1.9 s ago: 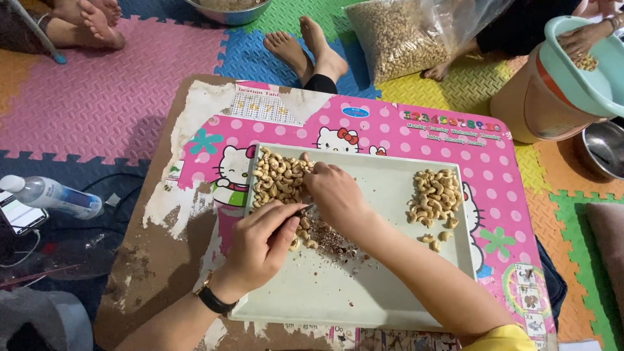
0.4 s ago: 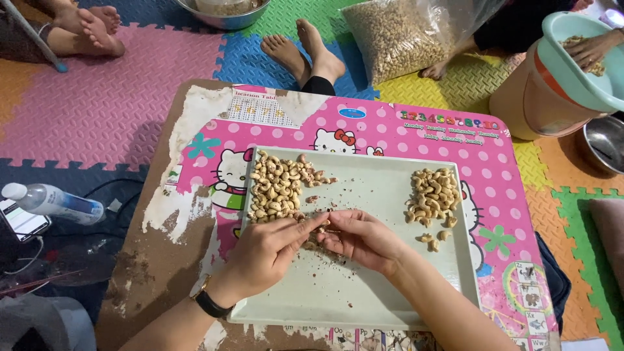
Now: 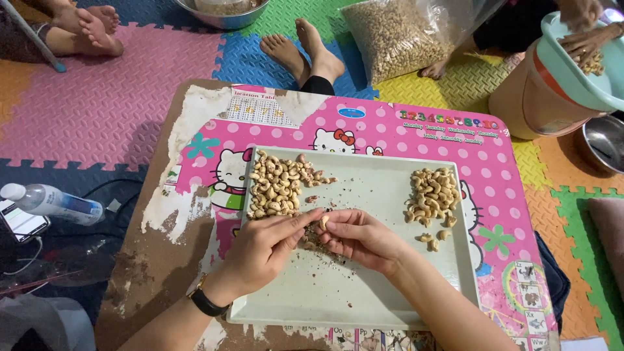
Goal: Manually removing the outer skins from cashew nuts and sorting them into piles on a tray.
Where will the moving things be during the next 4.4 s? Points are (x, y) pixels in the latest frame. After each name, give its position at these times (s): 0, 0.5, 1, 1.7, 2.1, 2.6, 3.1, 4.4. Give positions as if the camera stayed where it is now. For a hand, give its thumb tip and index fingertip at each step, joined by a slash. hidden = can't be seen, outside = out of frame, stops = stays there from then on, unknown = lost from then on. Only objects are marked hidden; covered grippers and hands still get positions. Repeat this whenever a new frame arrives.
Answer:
small metal peeling knife: hidden (296, 207) (300, 208) (300, 219) (314, 221) (320, 214) (318, 215) hidden
left hand: (299, 236)/(322, 208) (286, 223)/(300, 198) (288, 227)/(304, 202) (293, 232)/(309, 207) (307, 235)/(318, 209) (314, 227)/(325, 198) (312, 228)/(328, 200) (306, 227)/(326, 199)
right hand: (331, 225)/(321, 223) (427, 202)/(423, 193) (327, 196)/(315, 186) (329, 217)/(321, 208) (336, 228)/(326, 217) (339, 223)/(330, 211) stops

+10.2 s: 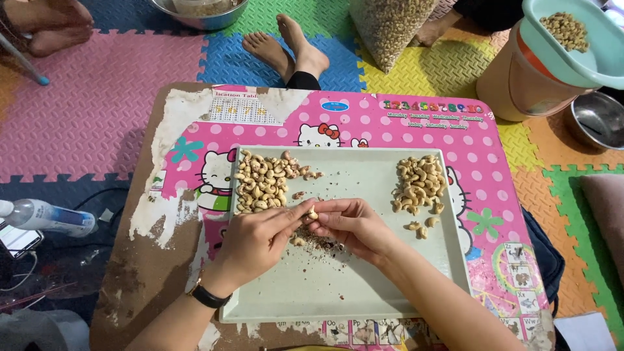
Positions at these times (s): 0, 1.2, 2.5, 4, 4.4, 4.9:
small metal peeling knife: hidden (298, 218) (286, 208) (286, 216) (297, 221) hidden
left hand: (296, 221)/(316, 201) (299, 222)/(312, 201) (287, 211)/(298, 188) (283, 219)/(299, 197) (290, 230)/(308, 199) (290, 223)/(308, 206)
right hand: (324, 217)/(314, 208) (315, 223)/(312, 212) (331, 217)/(333, 210) (314, 208)/(304, 194) (320, 216)/(311, 208) (319, 216)/(310, 211)

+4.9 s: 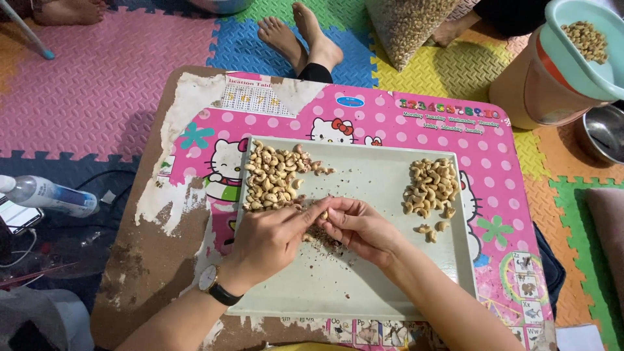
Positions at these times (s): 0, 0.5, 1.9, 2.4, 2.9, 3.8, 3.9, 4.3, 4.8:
cashew nut: (324, 214) (323, 212) (325, 208) (325, 210) (324, 210) (325, 211) (326, 212) (326, 211) (353, 193)
left hand: (308, 218)/(327, 202) (311, 218)/(327, 201) (314, 218)/(329, 192) (315, 221)/(331, 195) (312, 217)/(331, 195) (311, 218)/(329, 195) (318, 222)/(335, 198) (315, 223)/(333, 198) (303, 211)/(321, 187)
right hand: (333, 213)/(324, 208) (333, 214)/(325, 206) (334, 210)/(330, 198) (333, 209)/(330, 201) (331, 209)/(329, 201) (332, 209)/(327, 199) (332, 212)/(326, 202) (334, 211)/(326, 205) (361, 199)/(359, 188)

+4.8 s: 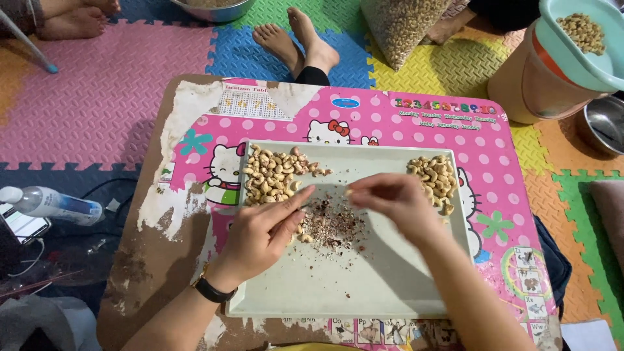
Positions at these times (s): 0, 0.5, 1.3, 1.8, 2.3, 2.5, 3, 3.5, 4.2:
cashew nut: hidden hidden (320, 206) (324, 210) (323, 207) (325, 208) (425, 181) hidden hidden
left hand: (298, 212)/(315, 187) (290, 206)/(307, 183) (288, 211)/(307, 191) (296, 215)/(312, 194) (296, 217)/(315, 194) (298, 218)/(316, 195) (297, 225)/(312, 197) (296, 225)/(309, 196) (291, 225)/(302, 196)
right hand: (357, 198)/(354, 188) (399, 195)/(390, 180) (329, 204)/(317, 199) (332, 212)/(322, 203) (328, 213)/(323, 202) (324, 218)/(324, 200) (436, 192)/(427, 180) (472, 189)/(463, 172) (431, 182)/(423, 169)

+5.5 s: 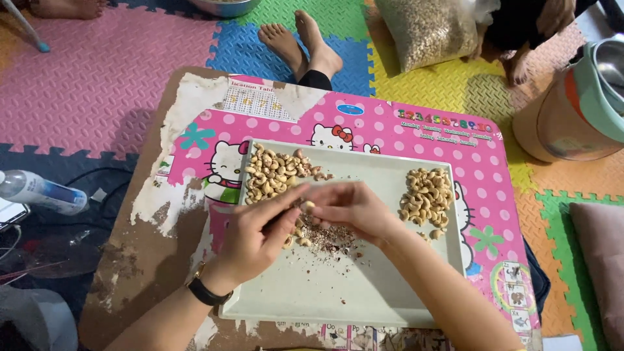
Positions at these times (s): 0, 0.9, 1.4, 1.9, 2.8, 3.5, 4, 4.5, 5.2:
small metal peeling knife: (295, 205) hidden hidden hidden hidden hidden (322, 218) (318, 213) (295, 197)
cashew nut: (308, 206) (331, 215) (330, 215) (327, 217) (329, 215) (327, 216) (328, 214) (329, 213) hidden
left hand: (291, 210)/(309, 184) (315, 232)/(337, 199) (314, 230)/(336, 198) (311, 223)/(332, 195) (320, 227)/(340, 201) (318, 225)/(336, 199) (314, 223)/(333, 199) (312, 222)/(331, 197) (288, 204)/(304, 175)
right hand: (315, 208)/(307, 202) (338, 216)/(330, 209) (337, 215)/(332, 212) (336, 212)/(332, 211) (337, 213)/(327, 210) (336, 216)/(331, 212) (335, 214)/(324, 207) (336, 216)/(323, 202) (409, 197)/(401, 186)

